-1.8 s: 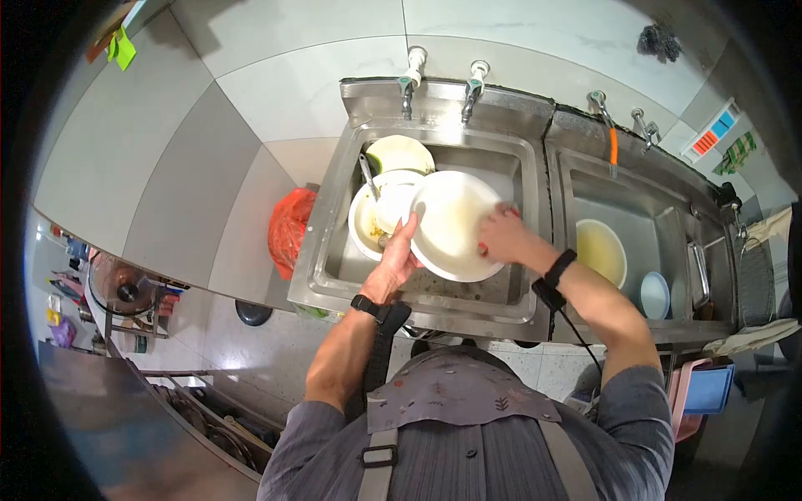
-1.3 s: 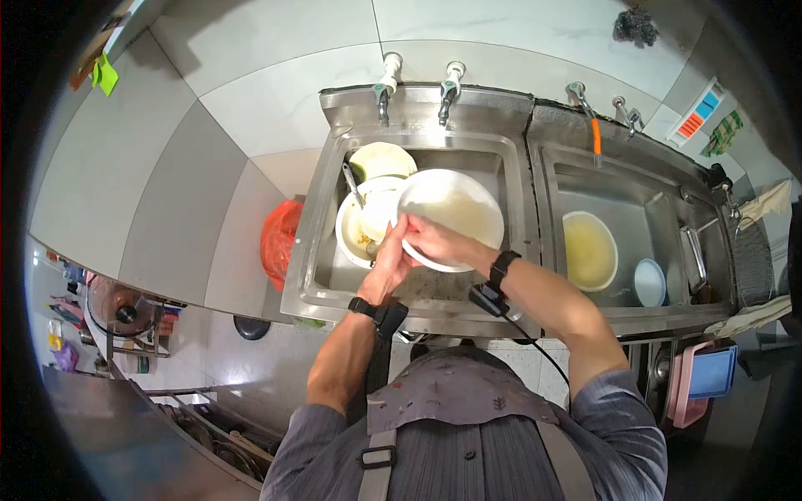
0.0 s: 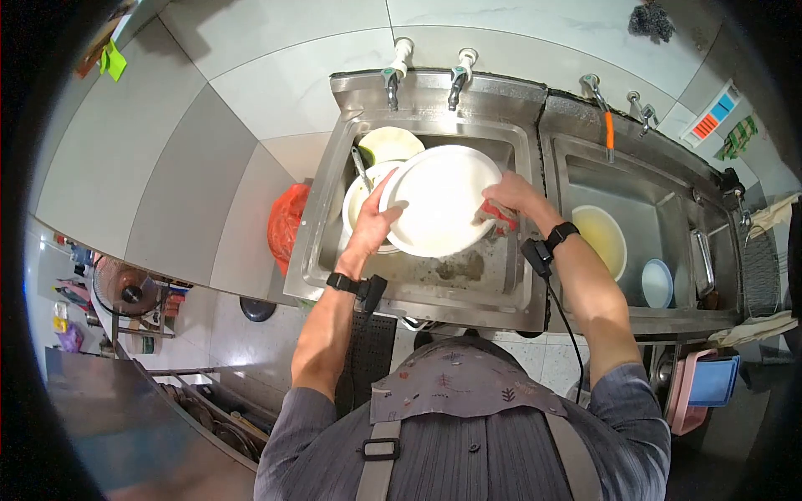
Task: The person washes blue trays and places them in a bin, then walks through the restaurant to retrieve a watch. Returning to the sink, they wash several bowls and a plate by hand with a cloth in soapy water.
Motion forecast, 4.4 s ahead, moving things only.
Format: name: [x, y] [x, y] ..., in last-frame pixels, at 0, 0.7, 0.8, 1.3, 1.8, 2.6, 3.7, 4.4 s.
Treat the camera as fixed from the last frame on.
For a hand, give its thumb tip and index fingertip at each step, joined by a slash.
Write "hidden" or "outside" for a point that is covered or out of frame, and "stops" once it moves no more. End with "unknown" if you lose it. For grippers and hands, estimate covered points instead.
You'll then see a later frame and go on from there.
large white bowl: [441, 200] [412, 173] [409, 179] [387, 197] [391, 188] [411, 203] [384, 188] [406, 215]
red and grey dishcloth: [499, 217] [481, 229] [479, 231] [469, 238] [427, 197] [426, 172] [403, 209] [448, 201]
left hand: [402, 210]/[399, 176] [362, 176]/[375, 171] [362, 180]/[372, 174] [357, 196]/[359, 182] [377, 204]/[378, 171] [385, 230]/[391, 189] [385, 207]/[378, 182] [365, 220]/[371, 203]
right hand: [488, 191]/[494, 193] [469, 187]/[469, 166] [465, 195]/[464, 175] [466, 242]/[472, 237] [426, 210]/[424, 191] [416, 136]/[413, 140] [402, 203]/[406, 175] [447, 173]/[437, 176]

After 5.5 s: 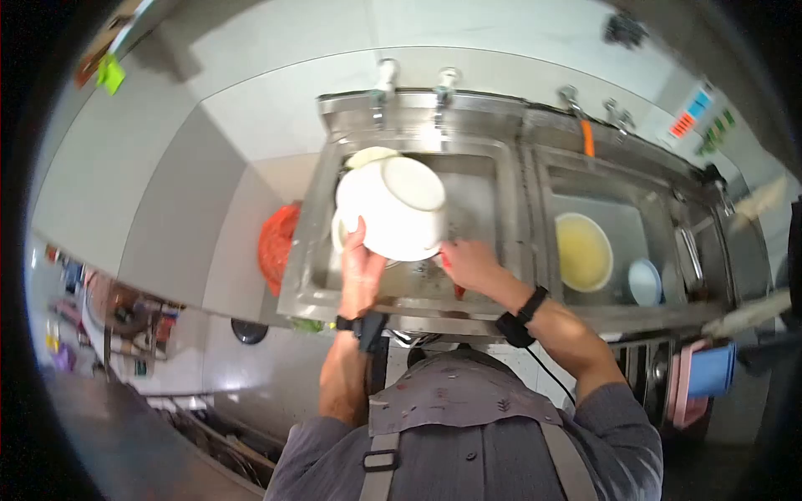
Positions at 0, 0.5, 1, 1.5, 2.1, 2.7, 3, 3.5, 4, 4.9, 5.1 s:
large white bowl: [392, 208] [513, 189] [613, 218] [595, 250] [584, 244] stops
red and grey dishcloth: [451, 272] [488, 270] [491, 265] [493, 274] [461, 262] [432, 251] [434, 250] hidden hidden hidden hidden
small white bowl: hidden [377, 215] [377, 215] [377, 215] [377, 215] [381, 218] [385, 221] [356, 210] [375, 224] [367, 217] [367, 217]
metal ladle: [352, 190] [352, 190] [352, 190] [352, 190] [352, 190] [352, 190] [352, 190] [352, 190] [352, 190] [406, 212] [400, 211]
large white bowl with food specks: [356, 224] [356, 224] [356, 224] [356, 224] [356, 224] [380, 231] [383, 231] [425, 224] [441, 204] [444, 177] [450, 178]
left hand: [361, 218]/[369, 204] [513, 180]/[519, 174] [634, 209]/[633, 210] [616, 244]/[613, 245] [591, 233]/[592, 226] [372, 231]/[364, 239] [369, 229]/[368, 227] [338, 224]/[335, 217] [361, 231]/[355, 225] [412, 252]/[408, 252] [386, 234]/[383, 236]
right hand: [442, 263]/[448, 255] [484, 274]/[492, 266] [493, 276]/[497, 268] [489, 266]/[488, 259] [483, 267]/[475, 259] [415, 228]/[430, 232] [419, 225]/[427, 229] [453, 193]/[458, 191] [468, 177]/[468, 176] [484, 161]/[487, 160] [490, 165]/[494, 164]

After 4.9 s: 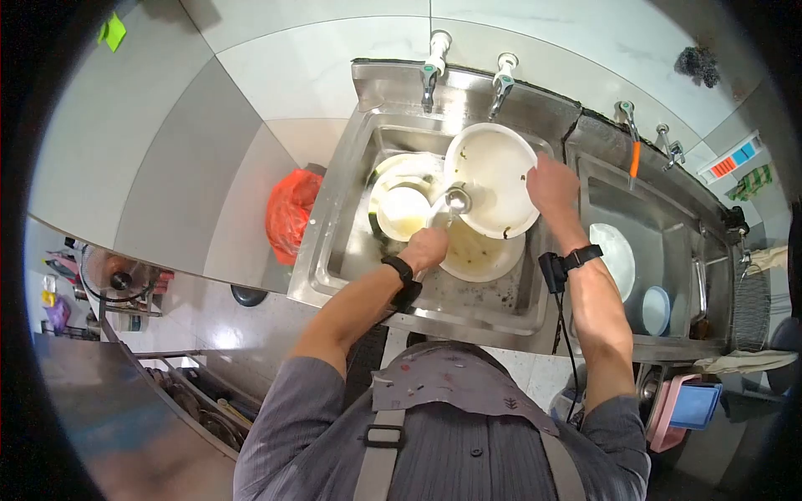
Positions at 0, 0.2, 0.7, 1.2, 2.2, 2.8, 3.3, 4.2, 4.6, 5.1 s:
red and grey dishcloth: hidden hidden [486, 224] [477, 229] [479, 286] [485, 234] [497, 247] [482, 267] [478, 263] [473, 258]
metal ladle: [444, 209] [432, 207] [405, 203] [378, 199] stops
large white bowl with food specks: [493, 179] [498, 181] [451, 182] [436, 187] [488, 195] stops
large white bowl: [480, 252] [480, 252] [480, 252] [475, 267] [473, 269] [465, 261] [423, 245] [471, 236] [478, 232] [484, 240]
left hand: [440, 248]/[434, 247] [414, 225]/[410, 225] [411, 193]/[399, 186] [437, 246]/[423, 253] [440, 259]/[436, 261] [427, 242]/[418, 239] [368, 218]/[361, 212] [433, 204]/[425, 195] [442, 220]/[437, 211] [447, 224]/[440, 221]
right hand: [537, 169]/[541, 168] [542, 174]/[546, 172] [491, 193]/[495, 196] [478, 203]/[478, 209] [491, 292]/[477, 290] [495, 218]/[495, 217] [500, 230]/[502, 234] [492, 264]/[489, 251] [485, 232]/[485, 234] [478, 264]/[475, 258]

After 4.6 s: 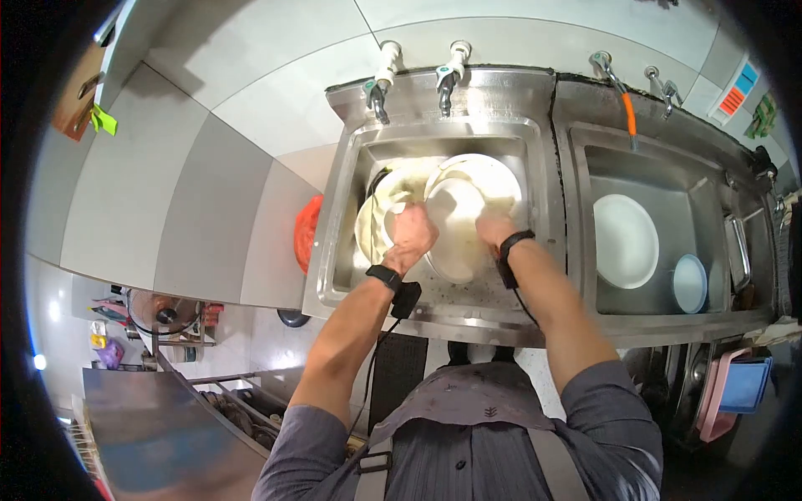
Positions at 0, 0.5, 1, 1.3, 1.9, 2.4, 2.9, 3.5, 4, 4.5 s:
red and grey dishcloth: [479, 260] [474, 255] [441, 252] [482, 288] [449, 234] [509, 218] [441, 247] [472, 268] [445, 198] [468, 229]
large white bowl: [456, 229] [472, 236] [479, 245] [478, 245] [483, 241] [479, 234] [478, 231] [480, 238] [477, 245] [452, 231]
left hand: [425, 224]/[421, 215] [433, 225]/[429, 224] [442, 208]/[447, 222] [441, 243]/[448, 220] [436, 248]/[447, 222] [454, 238]/[445, 214] [428, 205]/[447, 217] [451, 250]/[450, 230] [444, 260]/[436, 223] [423, 255]/[408, 214]
right hand: [483, 226]/[486, 228] [478, 260]/[476, 255] [432, 240]/[430, 249] [478, 281]/[469, 284] [441, 222]/[445, 218] [478, 212]/[503, 199] [438, 231]/[434, 224] [470, 262]/[458, 258] [446, 220]/[432, 209] [466, 231]/[471, 216]

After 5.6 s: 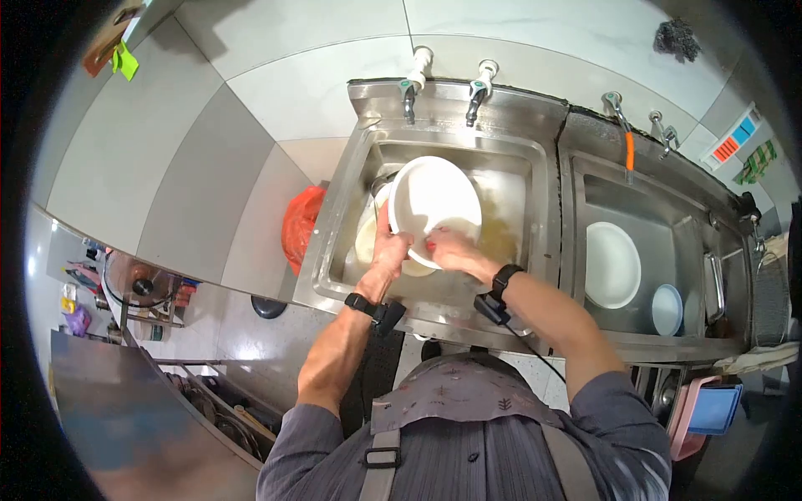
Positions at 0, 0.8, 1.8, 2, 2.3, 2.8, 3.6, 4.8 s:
red and grey dishcloth: [435, 244] [476, 222] [470, 229] [472, 231] [478, 230] [465, 214] [422, 213] [449, 240]
large white bowl: [435, 212] [424, 205] [417, 199] [407, 203] [401, 219] [406, 214] [415, 223] [418, 208]
left hand: [410, 238]/[394, 199] [386, 244]/[375, 196] [353, 206]/[364, 199] [355, 203]/[368, 194] [368, 215]/[372, 202] [388, 221]/[388, 199] [411, 231]/[422, 204] [411, 224]/[409, 201]
right hand: [435, 248]/[430, 239] [470, 209]/[477, 197] [465, 204]/[463, 183] [470, 214]/[464, 191] [476, 239]/[478, 222] [459, 211]/[458, 203] [420, 209]/[404, 188] [455, 229]/[439, 235]

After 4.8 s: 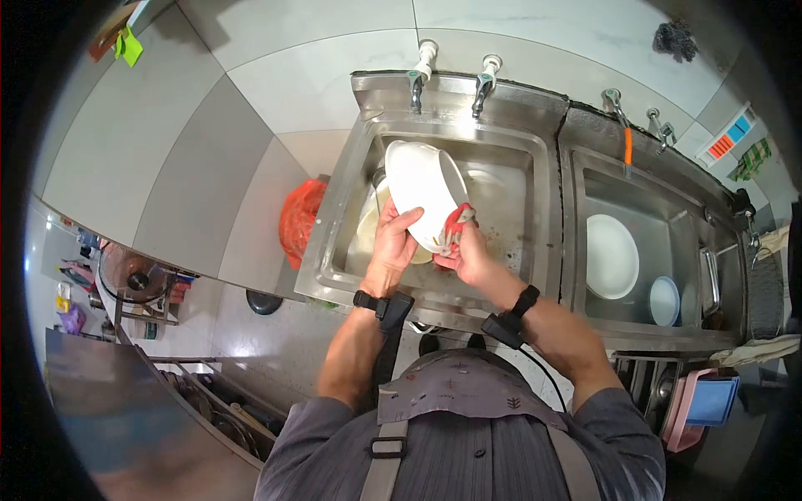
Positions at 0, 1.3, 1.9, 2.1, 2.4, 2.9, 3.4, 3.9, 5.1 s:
red and grey dishcloth: [454, 229] hidden hidden [481, 217] [481, 217] [481, 217] [481, 217] [460, 232] [468, 181]
large white bowl: [426, 195] [476, 198] [611, 190] [644, 222] [635, 249] [618, 254] [613, 250] stops
left hand: [421, 209]/[418, 187] [404, 209]/[421, 196] [587, 205]/[585, 201] [561, 224]/[561, 211] [528, 223]/[527, 214] [456, 208]/[447, 204] [444, 205]/[445, 208] [442, 188]/[447, 209] [446, 182]/[447, 198]
right hand: [461, 217]/[444, 223] [548, 200]/[556, 174] [649, 241]/[657, 227] [669, 264]/[676, 253] [662, 275]/[665, 270] [645, 271]/[650, 270] [505, 197]/[502, 185] [463, 220]/[459, 218] [479, 173]/[482, 173]

